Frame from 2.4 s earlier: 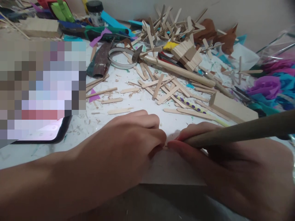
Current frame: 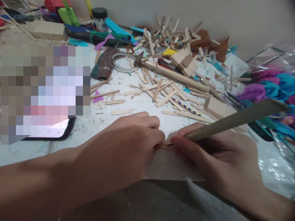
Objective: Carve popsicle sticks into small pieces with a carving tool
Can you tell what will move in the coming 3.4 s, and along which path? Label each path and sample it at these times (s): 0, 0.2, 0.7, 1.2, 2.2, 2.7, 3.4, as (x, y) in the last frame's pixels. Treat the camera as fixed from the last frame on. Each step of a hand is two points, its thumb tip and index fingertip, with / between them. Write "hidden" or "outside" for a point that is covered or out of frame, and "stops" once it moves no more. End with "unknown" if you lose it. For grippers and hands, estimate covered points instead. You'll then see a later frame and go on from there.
right hand: (172, 133)/(175, 146) (174, 131)/(179, 146) (170, 139)/(171, 151) (175, 136)/(178, 149) (191, 150)/(184, 153) (187, 152)/(181, 152) (172, 150)/(178, 153)

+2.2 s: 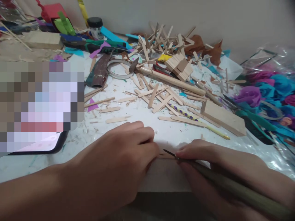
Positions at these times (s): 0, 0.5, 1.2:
right hand: (187, 159)/(180, 163) (183, 161)/(177, 161) (168, 160)/(173, 163)

